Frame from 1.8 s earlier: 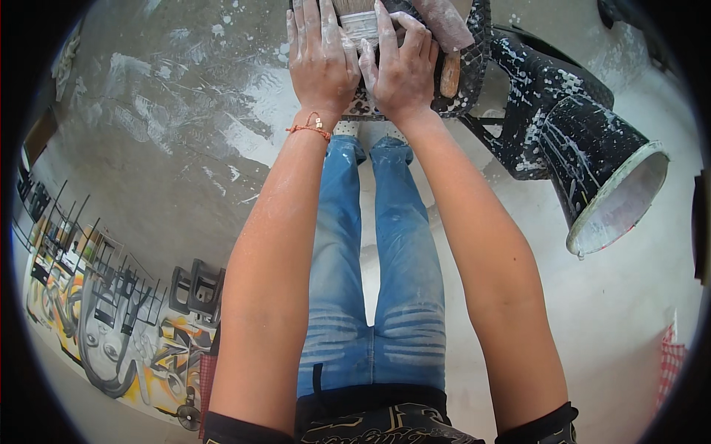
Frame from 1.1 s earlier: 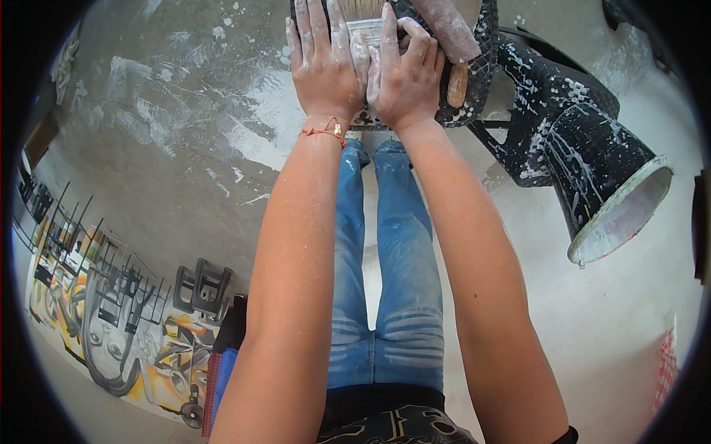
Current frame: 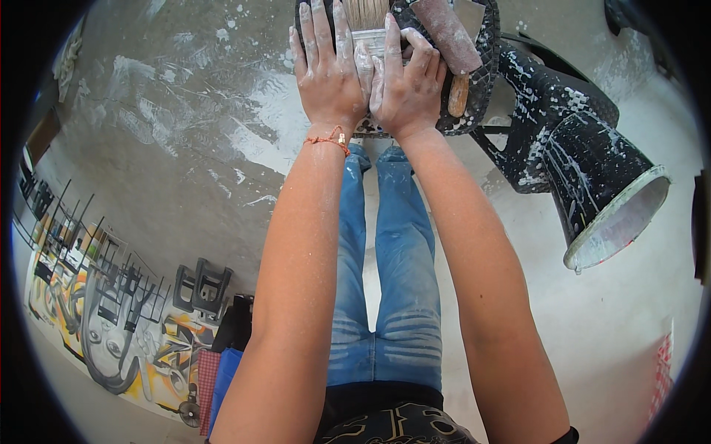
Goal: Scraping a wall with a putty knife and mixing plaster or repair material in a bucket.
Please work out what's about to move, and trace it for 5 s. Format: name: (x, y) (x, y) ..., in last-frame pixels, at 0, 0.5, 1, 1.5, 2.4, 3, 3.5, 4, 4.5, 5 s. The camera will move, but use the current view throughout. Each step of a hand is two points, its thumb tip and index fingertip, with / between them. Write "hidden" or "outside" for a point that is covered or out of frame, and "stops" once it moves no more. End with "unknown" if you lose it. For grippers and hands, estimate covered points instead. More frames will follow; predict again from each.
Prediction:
paintbrush with whitish handle: (370, 47) (370, 47) (370, 47) (379, 55) (652, 318) (602, 173) (596, 164) (591, 155) (604, 154) (595, 147)
left hand: (368, 46)/(338, 4) (371, 48)/(342, 3) (353, 41)/(336, 3) (343, 70)/(308, 39) unknown
right hand: (373, 65)/(392, 20) (373, 65)/(390, 20) (369, 63)/(397, 21) (376, 88)/(412, 37) (633, 321)/(676, 300) (596, 185)/(605, 173) (599, 176)/(601, 164) (591, 171)/(586, 164) (599, 172)/(595, 166) (590, 165)/(586, 156)

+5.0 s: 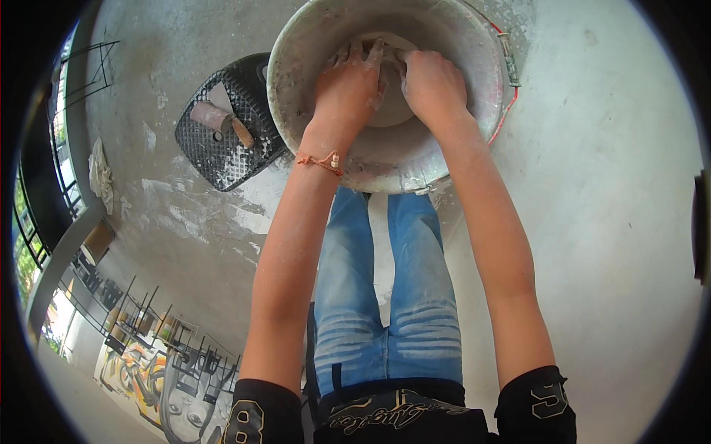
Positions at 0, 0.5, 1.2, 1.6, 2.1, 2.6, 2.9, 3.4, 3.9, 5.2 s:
paintbrush with whitish handle: (394, 55) (397, 63) (399, 96) (408, 102) (399, 85) (396, 87) (396, 123) (418, 51) (404, 104) (405, 73)
left hand: (375, 77)/(380, 43) (380, 79)/(384, 50) (373, 92)/(377, 63) (374, 97)/(373, 81) (376, 96)/(374, 66) (374, 98)/(374, 64) (376, 101)/(375, 67) (371, 101)/(372, 61) (369, 96)/(368, 60) (368, 90)/(368, 58)
right hand: (415, 73)/(409, 71) (413, 67)/(409, 70) (418, 92)/(415, 87) (430, 100)/(426, 97) (418, 88)/(418, 90) (417, 88)/(416, 91) (419, 110)/(416, 110) (428, 69)/(427, 71) (421, 103)/(419, 103) (423, 88)/(419, 89)

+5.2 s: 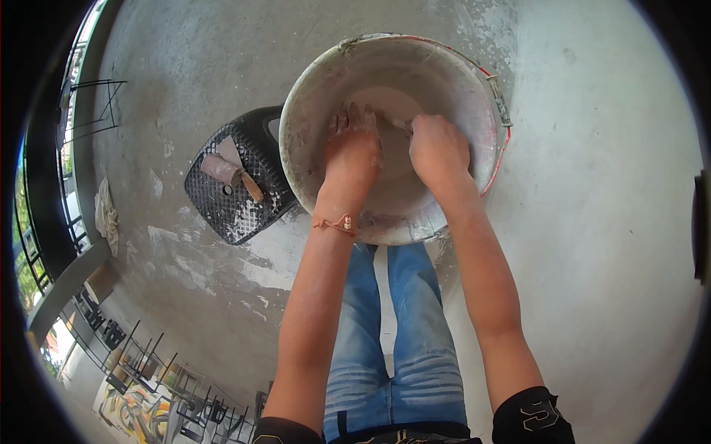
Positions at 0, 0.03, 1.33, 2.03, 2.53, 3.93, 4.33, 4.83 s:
paintbrush with whitish handle: (402, 124) (401, 120) (398, 137) (409, 106) (398, 158) (399, 135) (400, 126) (399, 121)
left hand: (369, 144)/(366, 112) (369, 145)/(367, 112) (368, 138)/(365, 105) (365, 140)/(364, 108) (367, 138)/(366, 133) (377, 119)/(369, 99) (371, 130)/(368, 105) (368, 159)/(356, 158)
right hand: (420, 138)/(417, 139) (422, 135)/(418, 136) (418, 139)/(414, 136) (427, 122)/(425, 123) (411, 152)/(410, 150) (407, 134)/(405, 132) (419, 134)/(414, 131) (408, 124)/(413, 112)

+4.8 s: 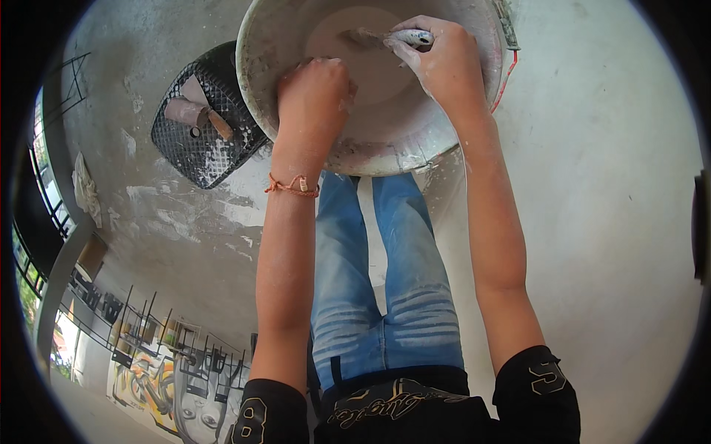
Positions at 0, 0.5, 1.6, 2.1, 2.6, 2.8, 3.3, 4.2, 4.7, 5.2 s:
paintbrush with whitish handle: (387, 40) (396, 29) (387, 31) (395, 27) (379, 57) (376, 60) (389, 14) (367, 38) (375, 22) (390, 27)
left hand: (351, 82)/(336, 81) (364, 94)/(349, 99) (378, 88)/(369, 92) (374, 88)/(363, 91) (382, 92)/(365, 102) (382, 93)/(367, 104) (380, 98)/(366, 108) (390, 113)/(363, 108) (388, 106)/(365, 106) (380, 99)/(362, 101)
right hand: (398, 43)/(404, 32) (396, 27)/(410, 24) (379, 33)/(387, 27) (396, 27)/(401, 21) (376, 64)/(387, 51) (370, 73)/(376, 62) (394, 12)/(393, 8) (366, 49)/(359, 38) (370, 28)/(357, 15) (385, 28)/(392, 25)

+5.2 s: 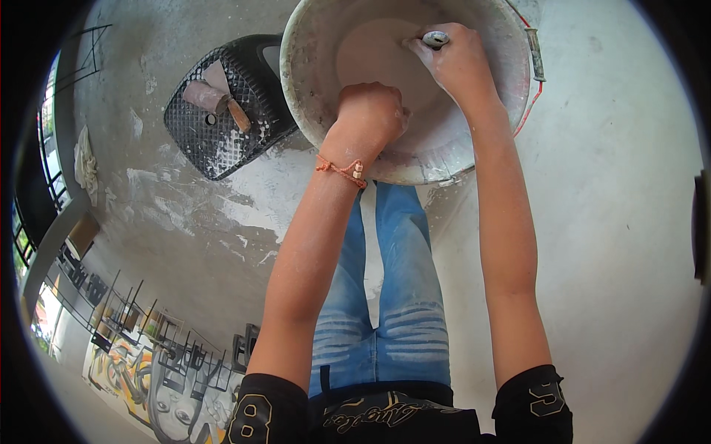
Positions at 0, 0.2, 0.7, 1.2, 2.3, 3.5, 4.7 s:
paintbrush with whitish handle: (422, 43) (420, 54) (412, 77) (410, 54) (408, 58) (405, 78) (423, 62)
left hand: (403, 112)/(385, 112) (404, 112)/(386, 112) (404, 112)/(392, 111) (403, 116)/(385, 115) (403, 120)/(386, 118) (402, 116)/(387, 116) (387, 91)/(375, 92)
right hand: (418, 43)/(424, 41) (408, 51)/(422, 44) (399, 79)/(412, 69) (399, 58)/(414, 54) (401, 63)/(403, 55) (391, 83)/(398, 77) (426, 64)/(432, 59)

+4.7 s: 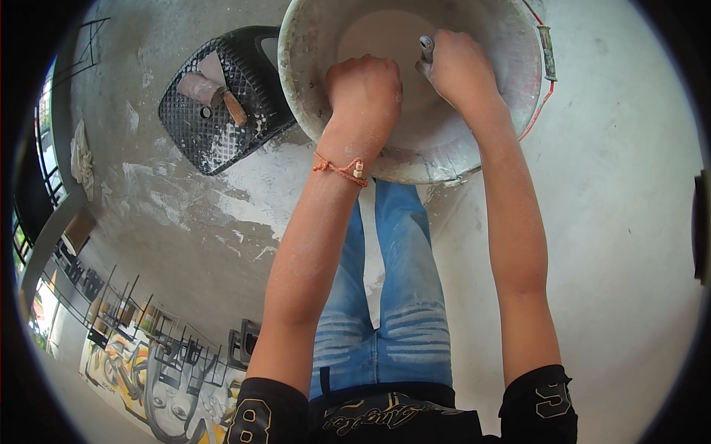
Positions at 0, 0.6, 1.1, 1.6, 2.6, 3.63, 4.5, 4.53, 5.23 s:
paintbrush with whitish handle: (425, 55) (417, 64) (411, 33) (420, 32) (421, 25) (416, 39) (413, 68) (412, 71) (419, 29)
left hand: (388, 85)/(375, 85) (415, 114)/(389, 105) (430, 120)/(385, 114) (428, 118)/(388, 108) (421, 120)/(386, 108) (421, 120)/(387, 110) (411, 119)/(389, 108) (411, 118)/(390, 108) (407, 111)/(382, 107)
right hand: (429, 58)/(436, 53) (407, 68)/(412, 59) (398, 37)/(400, 28) (420, 32)/(427, 27) (429, 23)/(431, 21) (411, 44)/(413, 38) (401, 72)/(414, 59) (400, 77)/(413, 63) (420, 29)/(425, 34)

